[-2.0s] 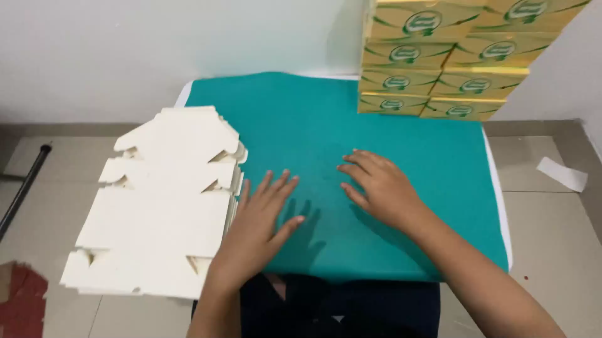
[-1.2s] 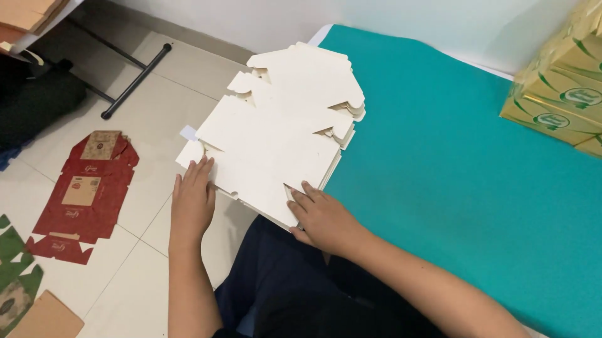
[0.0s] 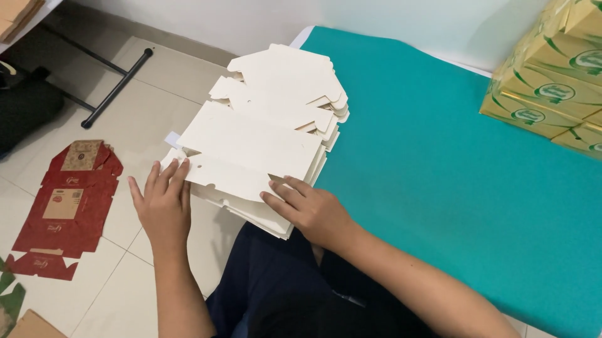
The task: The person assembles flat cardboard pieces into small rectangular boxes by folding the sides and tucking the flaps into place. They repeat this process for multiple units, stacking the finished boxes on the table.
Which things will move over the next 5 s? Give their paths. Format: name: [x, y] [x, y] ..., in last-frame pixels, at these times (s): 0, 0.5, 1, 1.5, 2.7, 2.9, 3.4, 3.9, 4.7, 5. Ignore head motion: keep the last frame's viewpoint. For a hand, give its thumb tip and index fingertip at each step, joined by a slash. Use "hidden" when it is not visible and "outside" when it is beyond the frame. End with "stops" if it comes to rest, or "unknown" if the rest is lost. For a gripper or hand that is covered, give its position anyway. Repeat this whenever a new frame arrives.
white and yellow cardboard box blank: [267, 124] [318, 135] [443, 187] [457, 199] [462, 199] [461, 199] [469, 201] [460, 219] [450, 222] [452, 221]
left hand: [187, 177]/[188, 163] [249, 188]/[259, 178] [384, 245]/[398, 244] [428, 235]/[444, 219] [403, 275]/[428, 240] [403, 275]/[428, 242] [425, 268]/[442, 230] [443, 288]/[456, 246] [429, 297]/[448, 251] [422, 289]/[446, 250]
right hand: [279, 203]/[265, 196] [355, 222]/[344, 217] [488, 302]/[477, 287] [525, 278]/[527, 270] [481, 284]/[501, 259] [457, 280]/[469, 250] [470, 276]/[466, 258] [484, 227]/[486, 207] [453, 273]/[454, 243] [449, 281]/[449, 249]

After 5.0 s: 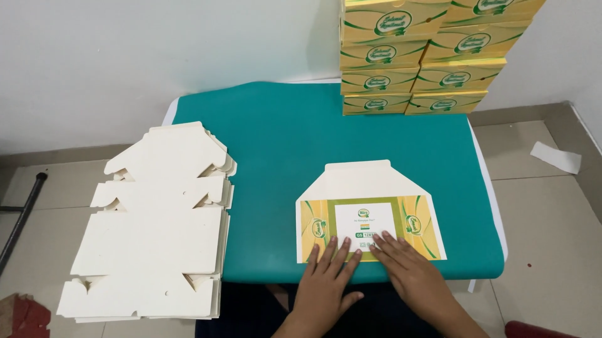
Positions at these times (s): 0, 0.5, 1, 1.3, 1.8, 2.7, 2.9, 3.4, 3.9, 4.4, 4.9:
white and yellow cardboard box blank: [367, 216] [365, 217] [363, 220] [364, 222] [362, 194] [362, 194] [361, 195] [360, 193] [366, 190] [389, 210] [389, 206]
left hand: [364, 295]/[362, 251] [325, 273]/[326, 244] [313, 263]/[295, 225] [308, 255]/[291, 222] [349, 264]/[336, 234] [372, 280]/[348, 237] [370, 277]/[350, 237] [365, 290]/[349, 244] [361, 291]/[351, 247] [324, 271]/[314, 237] [307, 270]/[323, 249]
right hand: [385, 273]/[370, 246] [391, 267]/[384, 236] [390, 267]/[386, 248] [391, 267]/[386, 247] [381, 229]/[370, 207] [414, 248]/[409, 238] [383, 252]/[378, 238] [406, 223]/[418, 199] [420, 190]/[415, 181] [411, 275]/[407, 263] [384, 263]/[357, 241]

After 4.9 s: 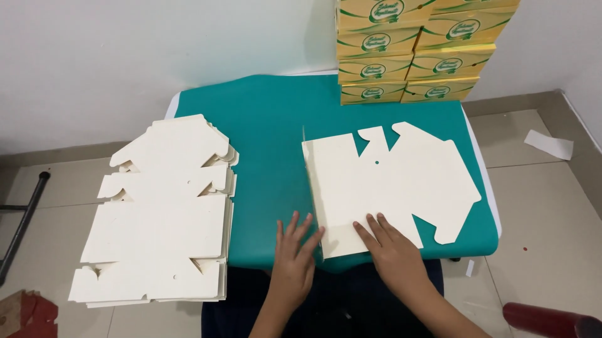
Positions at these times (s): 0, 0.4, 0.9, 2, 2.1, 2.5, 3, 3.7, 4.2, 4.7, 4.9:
white and yellow cardboard box blank: [386, 190] [370, 189] [370, 185] [368, 187] [368, 187] stops
left hand: [308, 250]/[323, 229] [288, 233]/[295, 219] [284, 222]/[276, 212] [308, 261]/[305, 222] [302, 252]/[306, 222] [303, 252]/[303, 223] [317, 248]/[312, 221] stops
right hand: [382, 244]/[356, 224] [330, 260]/[329, 223] [302, 257]/[303, 219] [312, 266]/[308, 225] [323, 266]/[313, 229] [339, 256]/[334, 233] [358, 212]/[363, 186] [336, 234]/[329, 221] [363, 231]/[357, 217] [391, 261]/[383, 220] [394, 248]/[385, 222]

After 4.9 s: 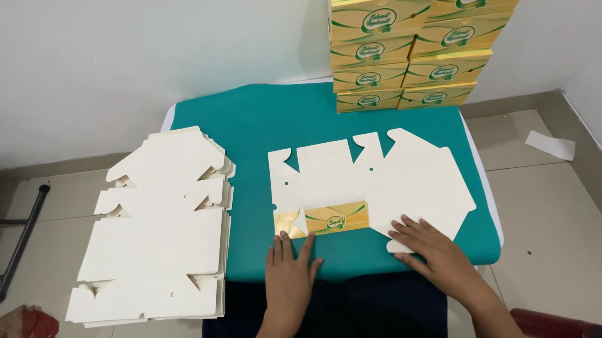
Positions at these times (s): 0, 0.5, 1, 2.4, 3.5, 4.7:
left hand: [320, 260]/[310, 231] [372, 280]/[361, 248] [391, 275]/[373, 231] [392, 283]/[379, 228] stops
right hand: [397, 257]/[387, 231] [394, 233]/[400, 204] [379, 246]/[377, 232] [417, 239]/[418, 224] [434, 232]/[471, 204] [427, 199]/[436, 170]

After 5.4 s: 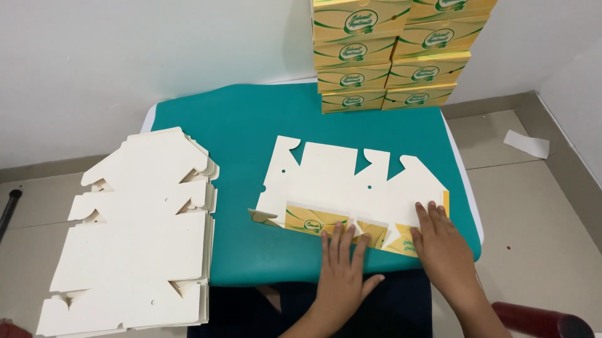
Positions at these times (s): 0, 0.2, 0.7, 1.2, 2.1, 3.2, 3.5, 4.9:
white and yellow cardboard box blank: [354, 195] [355, 198] [355, 208] [364, 212] [355, 207] [359, 204] stops
left hand: [386, 275]/[368, 235] [386, 268]/[398, 255] [396, 264]/[385, 266] [394, 284]/[384, 278] [246, 247]/[244, 235] [313, 266]/[280, 237] [312, 267]/[293, 236] [351, 279]/[324, 226]
right hand: [412, 231]/[419, 204] [416, 248]/[419, 220] [473, 230]/[469, 202] [457, 249]/[449, 214] [333, 277]/[318, 266] [306, 245]/[298, 236] [308, 260]/[310, 238] [337, 253]/[330, 233]

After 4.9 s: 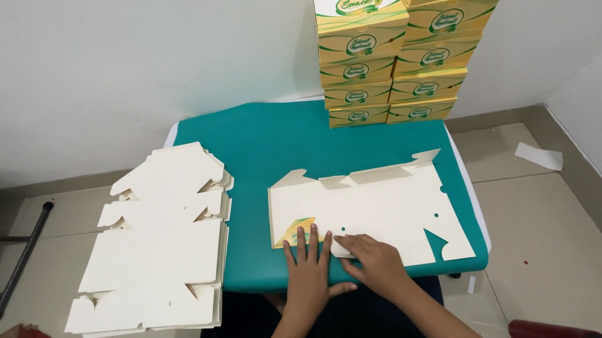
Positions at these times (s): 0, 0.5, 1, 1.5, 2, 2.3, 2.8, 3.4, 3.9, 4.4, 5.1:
white and yellow cardboard box blank: [367, 212] [367, 210] [366, 209] [366, 209] [365, 209] [366, 209] [366, 206] [364, 204] [364, 205] [363, 206] [351, 210]
left hand: [358, 285]/[330, 231] [360, 287]/[335, 231] [361, 285]/[334, 230] [361, 285]/[334, 229] [362, 283]/[333, 228] [363, 282]/[333, 228] [363, 282]/[333, 228] [363, 282]/[334, 227] [363, 283]/[333, 228] [363, 280]/[333, 228] [377, 248]/[370, 217]
right hand: [343, 258]/[336, 238] [348, 230]/[351, 216] [344, 240]/[340, 231] [348, 239]/[346, 232] [403, 261]/[402, 225] [403, 268]/[403, 225] [405, 221]/[418, 197] [367, 244]/[362, 227] [406, 236]/[403, 225] [434, 269]/[435, 228] [446, 276]/[433, 257]

